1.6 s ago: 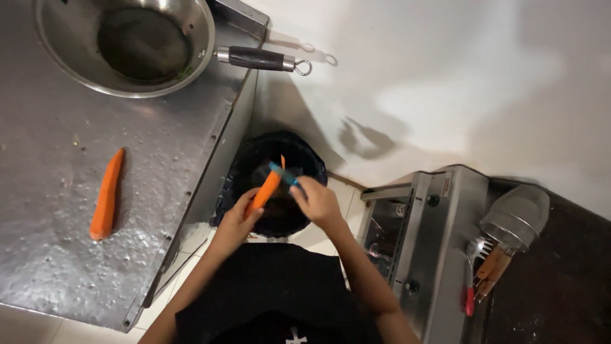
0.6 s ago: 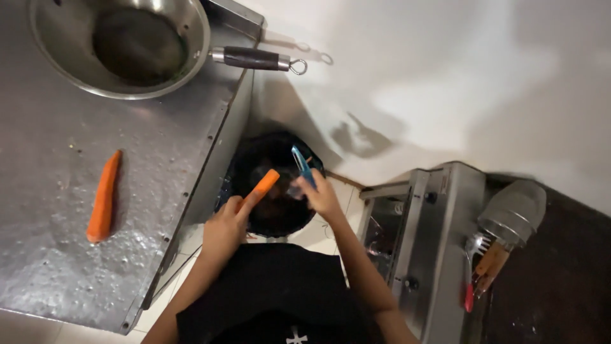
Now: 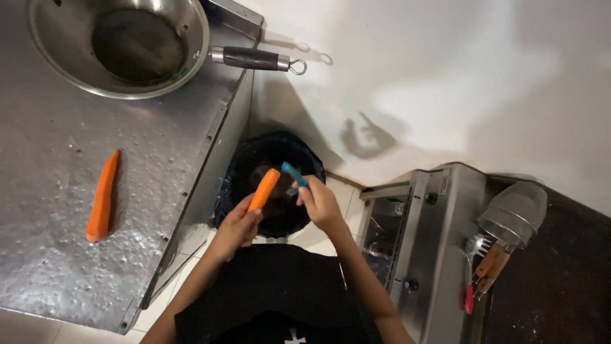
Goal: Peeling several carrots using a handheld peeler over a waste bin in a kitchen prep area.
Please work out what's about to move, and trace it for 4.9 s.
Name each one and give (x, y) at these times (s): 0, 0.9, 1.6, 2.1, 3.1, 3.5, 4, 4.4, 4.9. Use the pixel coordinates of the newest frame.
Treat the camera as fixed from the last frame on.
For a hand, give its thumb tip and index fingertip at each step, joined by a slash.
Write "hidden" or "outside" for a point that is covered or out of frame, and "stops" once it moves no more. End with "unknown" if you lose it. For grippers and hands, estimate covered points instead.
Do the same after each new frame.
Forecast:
blue vegetable peeler: (296, 176) (295, 165) (295, 174) (309, 186) (261, 192) (257, 199) (274, 198) (281, 197) (301, 200)
thick peeled carrot: (263, 192) (266, 200) (252, 200) (238, 204) (65, 211) stops
slender carrot: hidden hidden hidden hidden outside outside (75, 166) (260, 225) (270, 178)
left hand: (259, 209)/(262, 192) (260, 216)/(259, 203) (249, 213)/(252, 201) (236, 222)/(239, 204) outside outside (83, 207)/(83, 185) (236, 219)/(248, 205) (289, 206)/(290, 192)
right hand: (297, 188)/(293, 185) (295, 177)/(302, 179) (295, 187)/(298, 184) (305, 185)/(299, 191) (257, 203)/(258, 204) (256, 210)/(255, 213) (270, 207)/(267, 207) (288, 212)/(274, 209) (293, 211)/(292, 196)

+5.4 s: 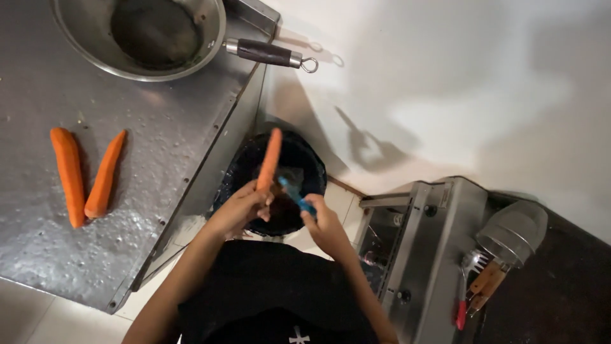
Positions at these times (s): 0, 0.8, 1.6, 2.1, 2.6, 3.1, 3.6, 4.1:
blue vegetable peeler: (297, 197) (282, 188) (311, 155) (268, 199) (307, 151) (259, 203) (298, 158) (308, 154)
slender carrot: (269, 165) (276, 183) (277, 193) (276, 178) (276, 185) (270, 177) (271, 187) (276, 183)
left hand: (268, 197)/(274, 185) (267, 217)/(271, 199) (265, 230)/(271, 206) (268, 201)/(274, 195) (259, 215)/(266, 197) (263, 210)/(260, 185) (253, 219)/(252, 194) (267, 220)/(269, 196)
right hand: (303, 212)/(305, 200) (288, 201)/(292, 194) (292, 166)/(302, 165) (272, 212)/(275, 212) (309, 162)/(314, 168) (266, 214)/(274, 218) (303, 169)/(311, 171) (285, 162)/(296, 164)

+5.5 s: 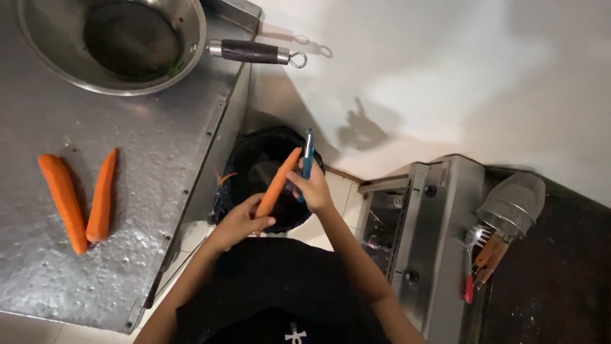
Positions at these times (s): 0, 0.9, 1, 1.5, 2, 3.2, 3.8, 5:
blue vegetable peeler: (307, 157) (262, 206) (270, 191) (308, 155) (276, 184) (264, 203) (304, 148) (308, 177)
slender carrot: (278, 184) (275, 180) (274, 183) (270, 184) (273, 180) (268, 179) (257, 190) (261, 176)
left hand: (275, 218)/(273, 197) (269, 219)/(276, 204) (268, 221)/(275, 205) (268, 221)/(270, 196) (276, 220)/(277, 212) (266, 217)/(261, 208) (255, 220)/(258, 215) (254, 181)/(253, 170)
right hand: (285, 170)/(297, 166) (272, 213)/(280, 210) (277, 202)/(285, 197) (302, 164)/(300, 171) (280, 196)/(284, 190) (274, 213)/(281, 209) (304, 164)/(310, 165) (285, 183)/(297, 179)

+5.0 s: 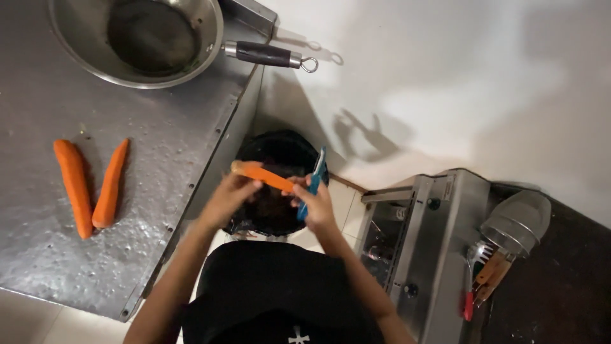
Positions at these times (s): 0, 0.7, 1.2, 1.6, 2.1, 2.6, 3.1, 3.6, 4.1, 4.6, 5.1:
blue vegetable peeler: (314, 182) (295, 168) (276, 181) (283, 179) (269, 197) (292, 181) (279, 176) (301, 170) (289, 195) (272, 188) (282, 186)
slender carrot: (268, 178) (265, 202) (257, 197) (254, 201) (254, 216) (256, 222) (262, 203) (242, 221) (68, 182) (61, 199) (61, 199)
left hand: (261, 182)/(261, 171) (268, 215)/(257, 217) (254, 205)/(246, 211) (264, 214)/(257, 217) (264, 217)/(264, 221) (259, 226)/(271, 234) (265, 211)/(269, 201) (247, 205)/(258, 205) (108, 208)/(82, 185) (29, 167)/(27, 156) outside
right hand: (291, 186)/(303, 183) (296, 181)/(303, 187) (284, 193)/(294, 196) (291, 191)/(299, 197) (281, 202)/(290, 205) (274, 201)/(286, 197) (289, 190)/(296, 189) (304, 180)/(310, 191) (290, 199)/(288, 183) (271, 200)/(267, 192) (277, 198)/(279, 202)

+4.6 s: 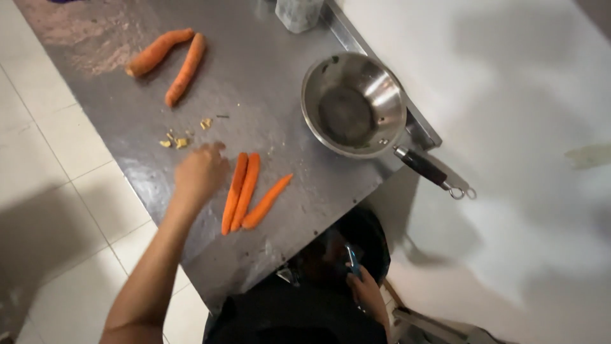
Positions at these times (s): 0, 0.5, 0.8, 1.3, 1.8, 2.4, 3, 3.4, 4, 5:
blue vegetable peeler: (354, 263) (364, 266) (367, 257) (422, 287) (436, 284) (364, 283) (380, 245) (408, 258) (353, 277) (395, 259)
long curved carrot: (186, 70) (208, 61) (323, 183) (395, 288) (419, 280) (390, 261) (372, 277) (380, 280) (380, 263) (366, 269)
left hand: (223, 157)/(222, 147) (212, 79)/(203, 78) (304, 207)/(309, 181) (380, 283)/(395, 272) (377, 310)/(382, 299) (368, 286)/(355, 291) (352, 297)/(338, 305) (351, 306)/(345, 302) (362, 288)/(349, 293) (350, 294)/(336, 285)
right hand: (349, 273)/(346, 263) (355, 274)/(353, 278) (361, 256)/(357, 255) (393, 278)/(410, 280) (416, 274)/(427, 280) (369, 296)/(369, 298) (383, 255)/(387, 258) (393, 254)/(397, 258) (358, 295)/(358, 288) (393, 272)/(400, 264)

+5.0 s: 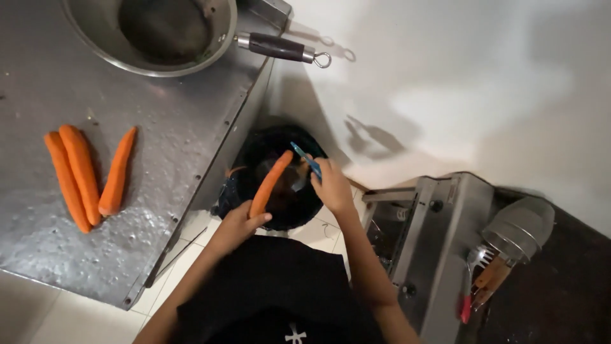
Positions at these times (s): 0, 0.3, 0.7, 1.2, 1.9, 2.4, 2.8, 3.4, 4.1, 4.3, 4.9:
blue vegetable peeler: (307, 160) (273, 204) (285, 184) (316, 149) (300, 177) (318, 149) (310, 150) (270, 209) (307, 154) (317, 149) (277, 195)
long curved carrot: (268, 185) (277, 178) (281, 184) (279, 191) (286, 187) (268, 190) (270, 187) (277, 179) (283, 190) (276, 189) (277, 178)
left hand: (272, 214)/(261, 212) (277, 209)/(261, 214) (276, 215)/(269, 204) (267, 226)/(261, 210) (274, 228)/(281, 211) (258, 232)/(265, 216) (261, 226)/(266, 212) (276, 217)/(276, 201) (270, 228)/(271, 208) (264, 231)/(266, 207) (279, 218)/(280, 205)
right hand: (310, 172)/(314, 162) (280, 214)/(279, 200) (290, 196)/(293, 189) (315, 157)/(322, 154) (302, 182)/(308, 171) (317, 158)/(319, 162) (313, 166)/(317, 166) (277, 216)/(279, 209) (308, 166)/(315, 169) (318, 158)/(316, 163) (286, 204)/(290, 198)

